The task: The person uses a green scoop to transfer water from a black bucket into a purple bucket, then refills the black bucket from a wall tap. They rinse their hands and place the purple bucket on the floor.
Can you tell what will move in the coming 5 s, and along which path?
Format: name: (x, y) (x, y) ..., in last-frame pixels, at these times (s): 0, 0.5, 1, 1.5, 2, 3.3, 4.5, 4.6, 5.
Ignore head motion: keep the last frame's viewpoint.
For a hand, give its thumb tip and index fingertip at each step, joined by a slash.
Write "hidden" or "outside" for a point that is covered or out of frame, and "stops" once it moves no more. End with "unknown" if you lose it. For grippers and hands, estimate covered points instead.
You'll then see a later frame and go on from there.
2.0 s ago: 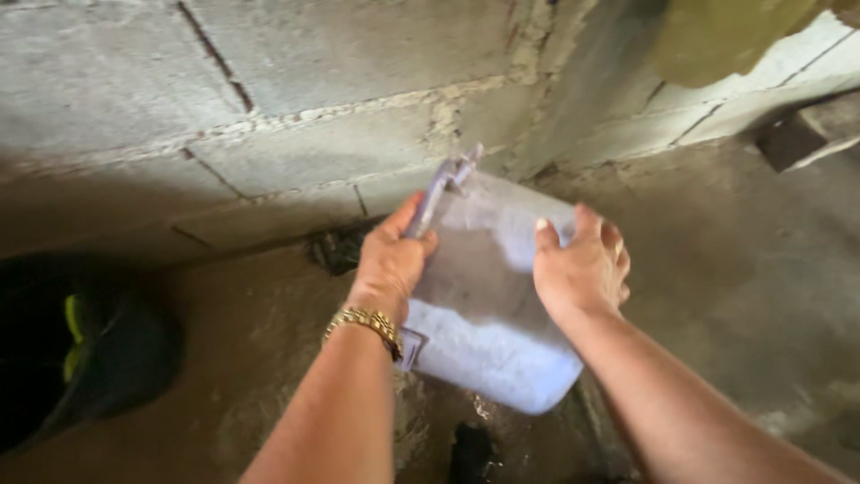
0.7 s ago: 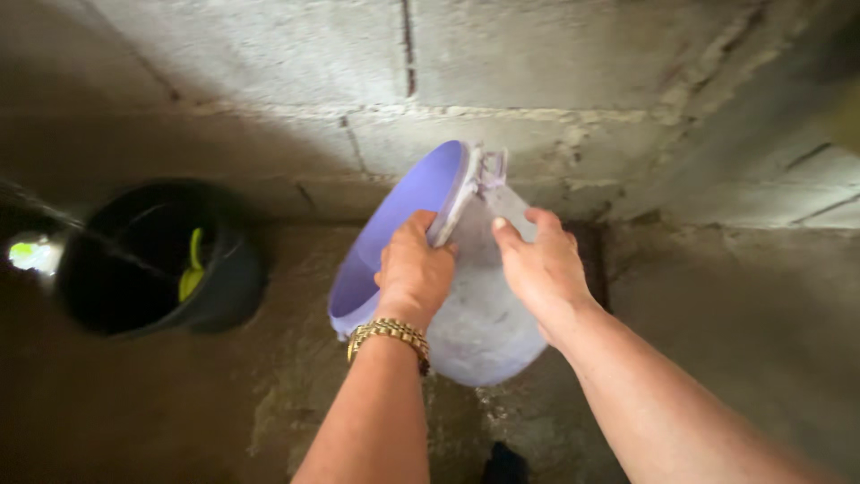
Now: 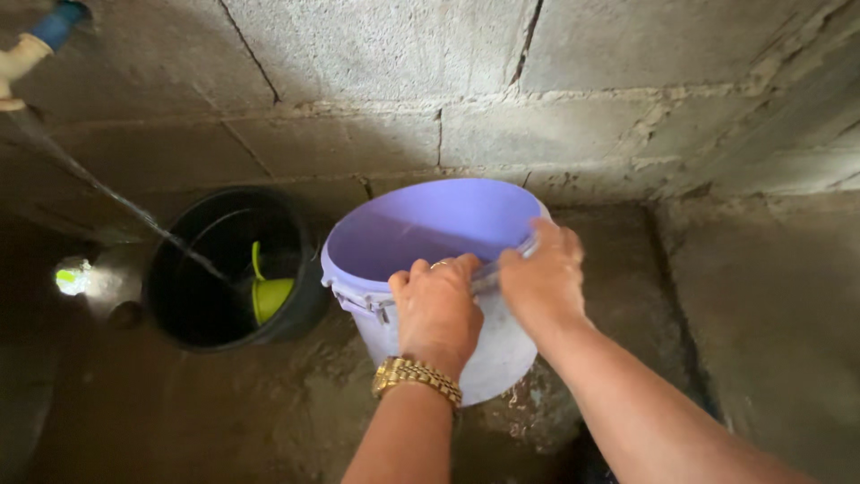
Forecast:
purple plastic bucket: (437, 285) (451, 275) (520, 256) (566, 259) (592, 279) (607, 337) outside outside outside
left hand: (465, 298)/(478, 264) (464, 344)/(483, 320) (539, 359)/(547, 362) (574, 356)/(587, 349) (574, 359)/(588, 355) (623, 400)/(630, 368) outside outside outside
right hand: (508, 253)/(538, 217) (511, 293)/(509, 302) (589, 333)/(582, 322) (638, 318)/(670, 308) (664, 333)/(716, 307) (653, 336)/(717, 354) outside outside outside

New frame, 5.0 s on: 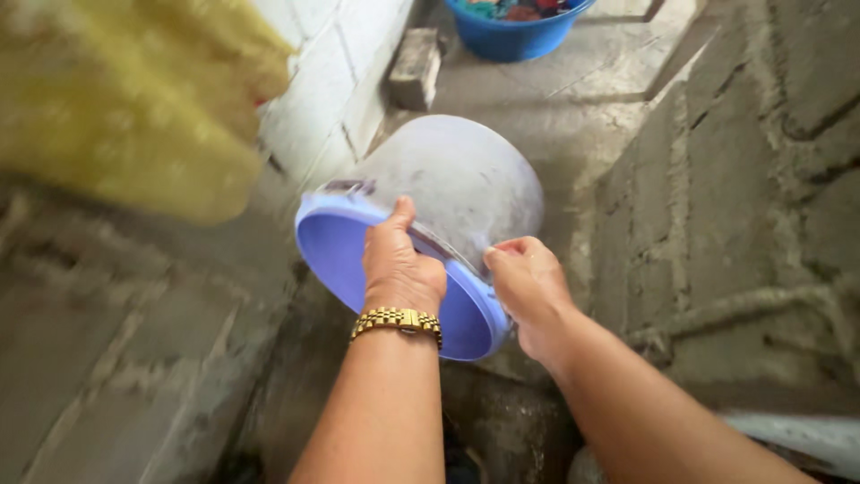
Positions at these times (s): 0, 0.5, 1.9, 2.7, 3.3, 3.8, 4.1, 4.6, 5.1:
purple plastic bucket: (423, 231) (413, 119) (381, 86) (392, 88) (399, 95) (397, 93) (396, 90) (397, 54) (397, 54)
left hand: (403, 195)/(401, 194) (388, 124)/(401, 129) (387, 134)/(390, 132) (399, 116)/(416, 116) (392, 130)/(404, 125) (371, 130)/(385, 122) (372, 120)/(387, 114) (373, 107)/(383, 105) (359, 29)/(378, 32)
right hand: (489, 252)/(490, 252) (493, 127)/(477, 152) (399, 100)/(399, 92) (414, 106)/(412, 112) (400, 95)/(405, 100) (381, 95)/(379, 94) (379, 93)/(382, 96) (378, 71)/(381, 83) (373, 13)/(372, 38)

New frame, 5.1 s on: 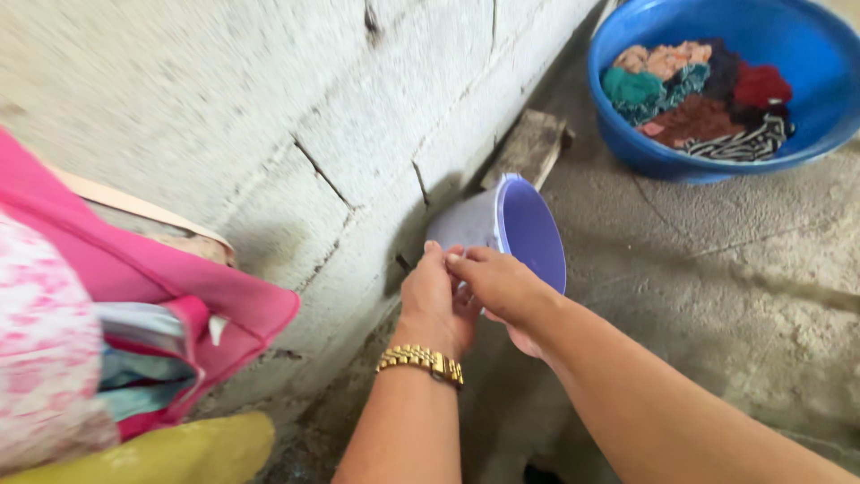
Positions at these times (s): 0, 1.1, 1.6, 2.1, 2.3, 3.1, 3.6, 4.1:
purple plastic bucket: (497, 242) (497, 242) (497, 242) (541, 238) (537, 241) (556, 237) (535, 265) (513, 257)
left hand: (432, 244)/(461, 248) (571, 237)/(546, 222) (583, 239)/(560, 223) (571, 249)/(550, 243) (559, 239)/(540, 238) (526, 245)/(521, 219) (500, 278)/(479, 303) (477, 306)/(470, 304)
right hand: (451, 262)/(445, 271) (584, 251)/(634, 248) (599, 264)/(655, 243) (561, 273)/(575, 273) (549, 255)/(551, 263) (544, 268)/(533, 246) (549, 287)/(521, 283) (525, 294)/(517, 277)

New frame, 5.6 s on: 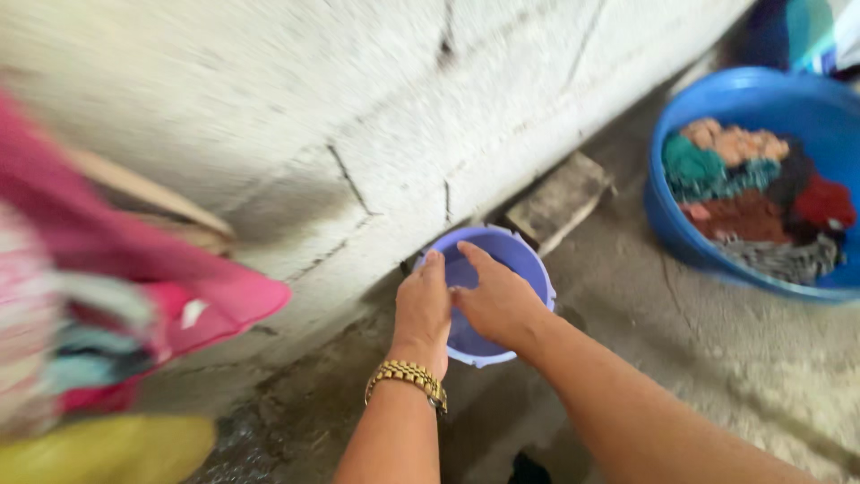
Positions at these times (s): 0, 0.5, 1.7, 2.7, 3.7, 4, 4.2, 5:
left hand: (433, 253)/(454, 257) (326, 338)/(355, 331) outside outside outside outside outside outside
right hand: (453, 291)/(466, 243) (357, 373)/(363, 312) outside outside outside outside outside outside

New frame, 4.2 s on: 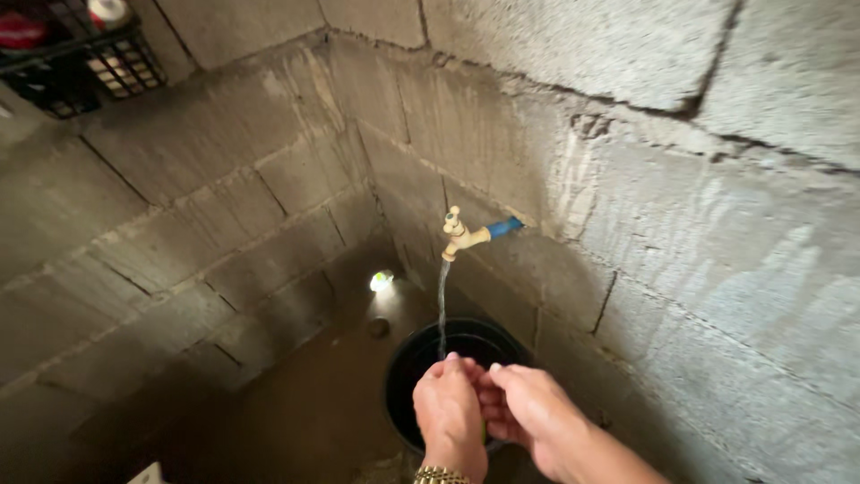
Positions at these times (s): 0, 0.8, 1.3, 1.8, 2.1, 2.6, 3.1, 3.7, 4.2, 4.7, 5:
left hand: (451, 355)/(470, 365) (416, 298)/(421, 298) (443, 235)/(455, 219) (433, 257)/(444, 247) (414, 275)/(429, 265) (391, 292)/(402, 285) (386, 239)/(403, 253) (344, 230)/(369, 242) (362, 274)/(380, 277) (371, 290)/(388, 294) (370, 292)/(389, 301)
right hand: (494, 368)/(477, 386) (447, 312)/(463, 307) (457, 235)/(482, 221) (460, 244)/(480, 231) (474, 241)/(477, 217) (474, 303)/(507, 285) (433, 271)/(460, 262) (428, 274)/(467, 275) (426, 318)/(469, 308) (428, 342)/(461, 328) (434, 344)/(451, 337)

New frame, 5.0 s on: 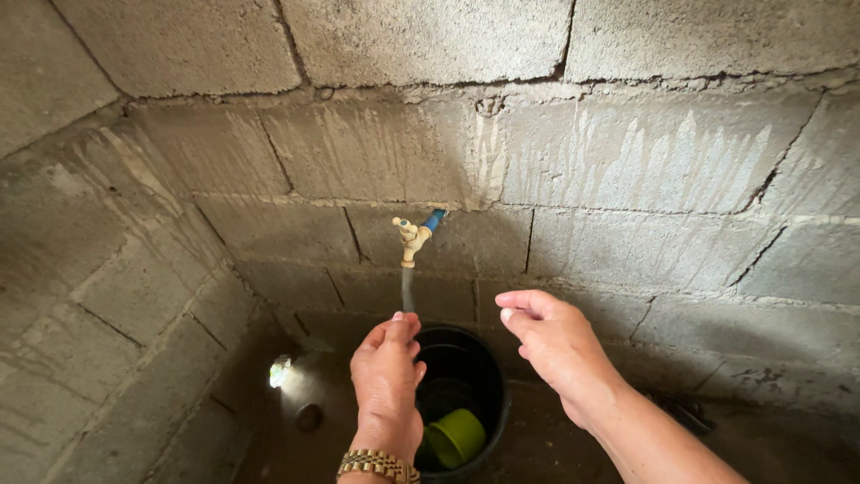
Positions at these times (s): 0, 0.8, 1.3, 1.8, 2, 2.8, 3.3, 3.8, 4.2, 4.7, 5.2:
left hand: (400, 317)/(414, 319) (332, 369)/(356, 383) (328, 335)/(322, 324) (123, 290)/(115, 275) outside outside outside outside outside outside outside
right hand: (503, 310)/(499, 304) (478, 325)/(469, 350) (396, 318)/(394, 315) (188, 274)/(193, 268) outside outside outside outside outside outside outside

